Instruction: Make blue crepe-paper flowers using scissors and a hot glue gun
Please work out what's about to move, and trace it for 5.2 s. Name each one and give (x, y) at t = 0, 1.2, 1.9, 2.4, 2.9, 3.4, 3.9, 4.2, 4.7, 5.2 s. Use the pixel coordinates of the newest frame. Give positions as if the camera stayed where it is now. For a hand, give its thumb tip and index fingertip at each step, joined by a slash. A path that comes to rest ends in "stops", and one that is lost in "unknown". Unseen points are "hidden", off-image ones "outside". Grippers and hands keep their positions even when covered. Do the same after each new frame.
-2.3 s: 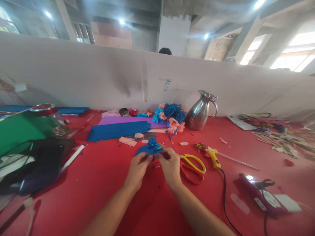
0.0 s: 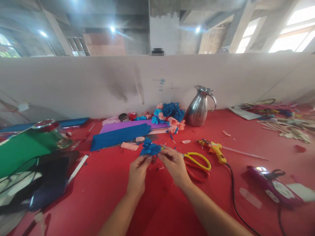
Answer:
blue crepe-paper flower: (150, 148) (153, 150) (152, 149) (148, 147) (153, 150) (156, 149) (154, 152) stops
left hand: (152, 157)/(154, 158) (156, 160)/(159, 157) (153, 156)/(154, 151) (153, 156)/(153, 154) (156, 159)/(157, 159) (156, 159)/(157, 155) (153, 158)/(153, 155) (155, 158)/(154, 156) (155, 156)/(154, 152) (155, 157)/(156, 151)
right hand: (159, 154)/(156, 155) (156, 156)/(155, 159) (164, 148)/(162, 156) (152, 161)/(153, 161) (154, 157)/(153, 159) (156, 156)/(154, 159) (154, 159)/(153, 162) (155, 160)/(155, 162) (162, 153)/(159, 156) (164, 150)/(162, 154)

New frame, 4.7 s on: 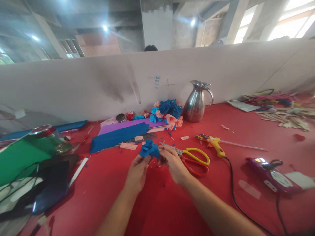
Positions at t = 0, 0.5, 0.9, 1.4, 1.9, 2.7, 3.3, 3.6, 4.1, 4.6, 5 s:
left hand: (152, 154)/(152, 150) (153, 155)/(154, 150) (153, 157)/(154, 150) (155, 157)/(155, 152) (154, 157)/(155, 152) (155, 157)/(156, 153) (155, 158)/(156, 153) (153, 156)/(152, 158) (149, 159)/(150, 159) (152, 157)/(151, 156) (156, 157)/(154, 155)

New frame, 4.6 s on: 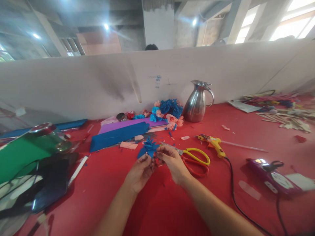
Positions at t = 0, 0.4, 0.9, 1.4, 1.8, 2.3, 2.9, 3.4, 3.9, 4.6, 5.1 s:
blue crepe-paper flower: (149, 148) (152, 148) (152, 147) (151, 151) (154, 154) (150, 146) stops
yellow hot glue gun: (214, 142) (214, 142) (214, 142) (214, 142) (214, 142) (214, 142) (214, 142) (214, 142) (208, 141) (186, 135) (169, 150)
left hand: (152, 156)/(151, 156) (156, 157)/(153, 154) (154, 157)/(153, 155) (154, 157)/(152, 153) (155, 158)/(154, 153) (153, 155)/(151, 158) (150, 155)/(147, 155) (149, 154)/(145, 155) (150, 154)/(148, 156) (148, 152)/(149, 153) (143, 155)/(146, 153)
right hand: (156, 154)/(156, 153) (156, 155)/(155, 156) (153, 162)/(151, 162) (160, 154)/(159, 156) (164, 145)/(162, 150) (161, 150)/(160, 154) (173, 142)/(171, 142) (218, 150)/(217, 147) (211, 146)/(215, 148) (186, 137)/(186, 138) (171, 156)/(169, 156)

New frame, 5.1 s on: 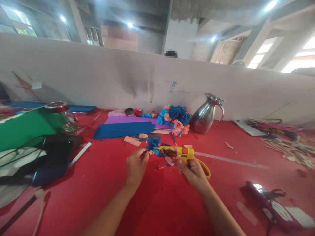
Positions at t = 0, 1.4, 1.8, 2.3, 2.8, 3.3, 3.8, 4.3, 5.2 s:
yellow hot glue gun: (180, 153) (173, 156) (175, 155) (219, 149) (218, 155) stops
left hand: (147, 153)/(149, 152) (150, 154)/(153, 154) (150, 154)/(152, 155) (150, 151)/(151, 153) (151, 151)/(153, 153) (154, 155)/(156, 156) (155, 156)/(157, 157) (155, 156)/(158, 158) (156, 154)/(154, 152)
right hand: (177, 160)/(174, 159) (173, 161)/(173, 163) (173, 160)/(174, 163) (214, 150)/(215, 157) (162, 155)/(159, 157) (158, 154)/(156, 152) (159, 152)/(156, 152) (159, 152)/(158, 155) (154, 156)/(152, 160)

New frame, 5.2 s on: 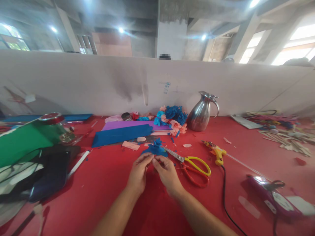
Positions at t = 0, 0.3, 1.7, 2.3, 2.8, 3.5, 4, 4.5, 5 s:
blue crepe-paper flower: (156, 148) (156, 146) (154, 153) (157, 159) (156, 158) (158, 160) (154, 155) (149, 147) (153, 152)
left hand: (154, 157)/(152, 155) (154, 155)/(153, 154) (156, 157)/(158, 154) (152, 164)/(156, 158) (158, 162)/(160, 163) (158, 165)/(159, 163) (159, 158)/(160, 150) (153, 157)/(153, 157) (158, 162)/(157, 161)
right hand: (152, 160)/(150, 164) (152, 161)/(152, 163) (155, 164)/(149, 161) (162, 169)/(161, 172) (164, 153)/(161, 155) (168, 147)/(164, 156) (169, 147)/(164, 155) (163, 153)/(158, 155) (158, 157)/(158, 165)

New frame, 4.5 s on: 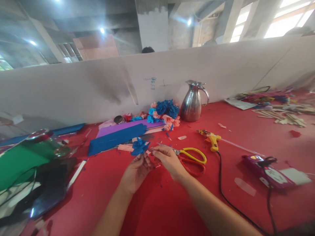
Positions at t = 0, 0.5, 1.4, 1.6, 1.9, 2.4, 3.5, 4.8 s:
blue crepe-paper flower: (140, 147) (144, 152) (146, 150) (146, 151) (145, 152) (145, 154) stops
left hand: (146, 156)/(145, 157) (150, 160)/(149, 160) (152, 160)/(153, 153) (150, 159)/(152, 153) (150, 159)/(151, 154) (150, 159)/(150, 156) (149, 160)/(149, 154) (150, 160)/(148, 151)
right hand: (153, 151)/(149, 154) (149, 157)/(150, 164) (150, 156)/(149, 157) (149, 156)/(147, 157) (149, 157)/(147, 160) (152, 158)/(148, 160) (148, 158)/(151, 165) (149, 158)/(151, 166)

